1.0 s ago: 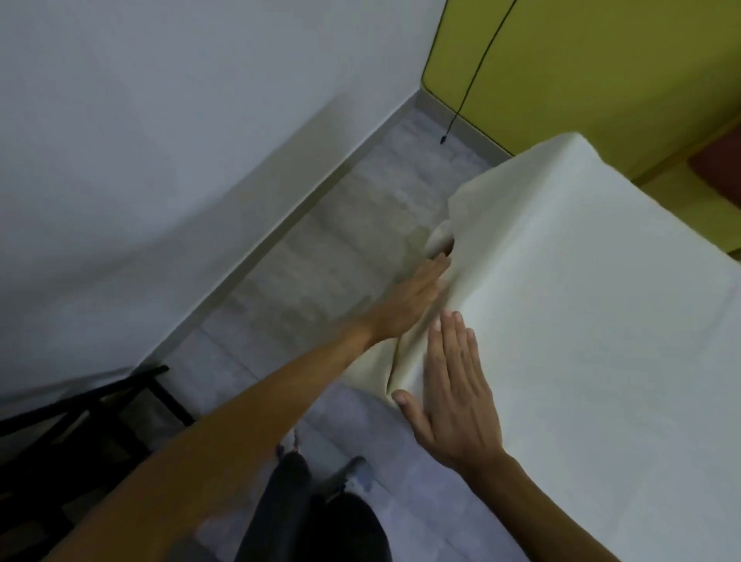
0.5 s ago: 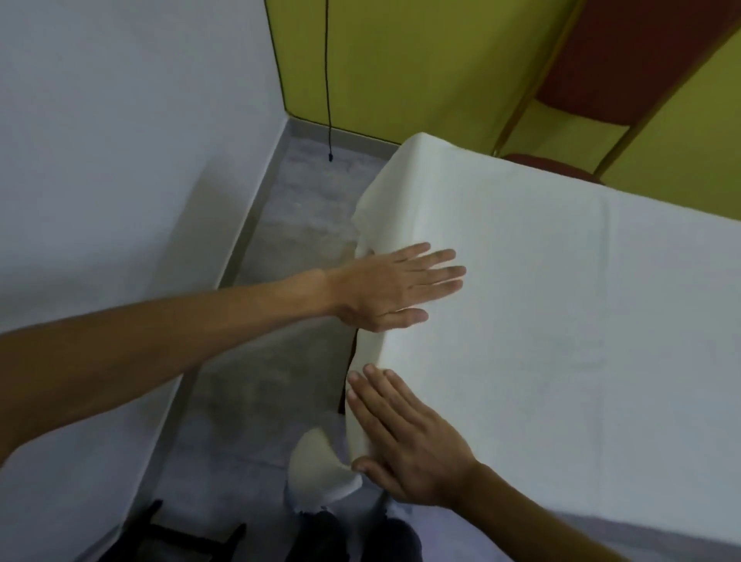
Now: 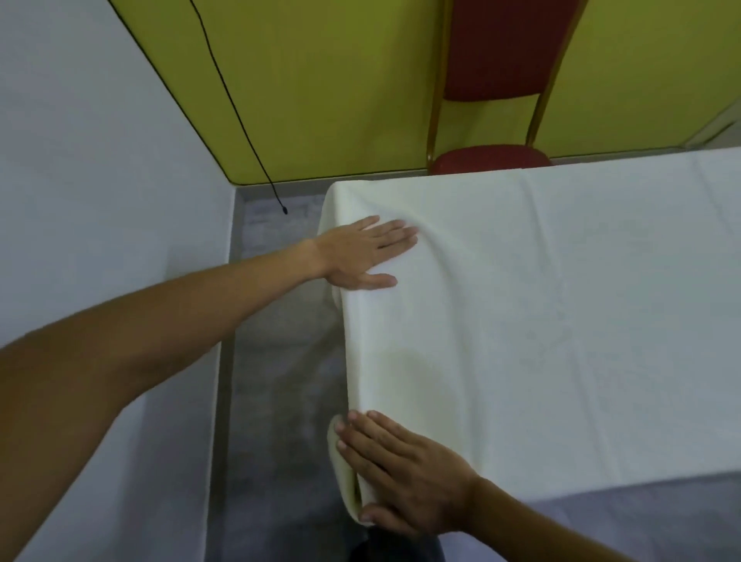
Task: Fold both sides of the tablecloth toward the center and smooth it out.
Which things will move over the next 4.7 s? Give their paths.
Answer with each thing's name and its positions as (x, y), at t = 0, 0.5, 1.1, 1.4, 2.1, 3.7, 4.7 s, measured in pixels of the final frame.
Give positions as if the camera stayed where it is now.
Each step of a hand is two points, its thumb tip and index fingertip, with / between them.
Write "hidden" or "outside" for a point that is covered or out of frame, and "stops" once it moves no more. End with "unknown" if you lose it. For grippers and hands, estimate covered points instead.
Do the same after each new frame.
white tablecloth: (556, 330) (610, 277) (674, 267) (666, 258) (662, 258) (601, 195) (523, 259)
left hand: (396, 274)/(411, 231) (419, 304)/(432, 260) (482, 272)/(500, 242) (400, 187)/(400, 159) (364, 229)/(388, 207) (335, 209)/(338, 213) (320, 221)/(326, 224)
right hand: (361, 501)/(344, 435) (443, 385)/(474, 341) (525, 307)/(568, 302) (566, 347)/(609, 385) (438, 423)/(478, 476) (340, 173)/(380, 178) (335, 164)/(380, 165)

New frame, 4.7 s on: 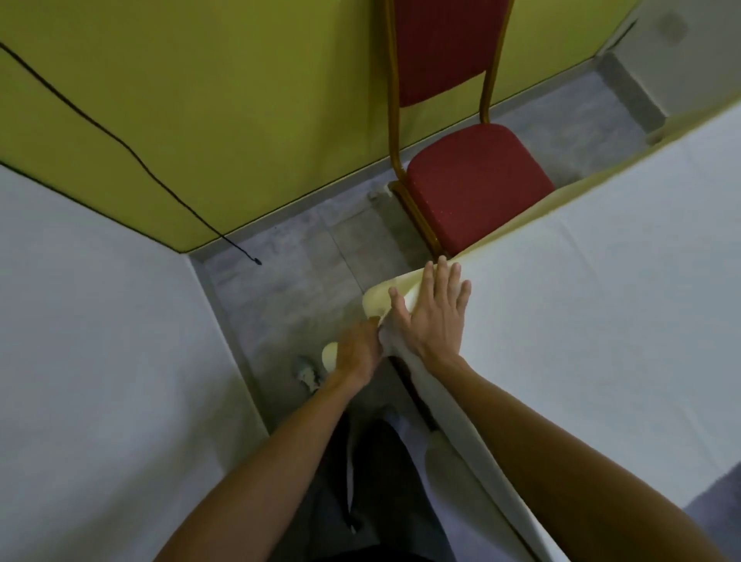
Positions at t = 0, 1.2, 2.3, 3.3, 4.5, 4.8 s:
white tablecloth: (614, 330) (586, 329) (531, 312) (534, 306) (547, 305) (554, 307)
left hand: (378, 328)/(378, 323) (389, 403)/(382, 383) (392, 300)/(385, 282) (373, 315)/(368, 293) (386, 313)/(392, 319) (379, 308)/(378, 305)
right hand: (396, 289)/(429, 263) (379, 321)/(399, 294) (395, 308)/(410, 269) stops

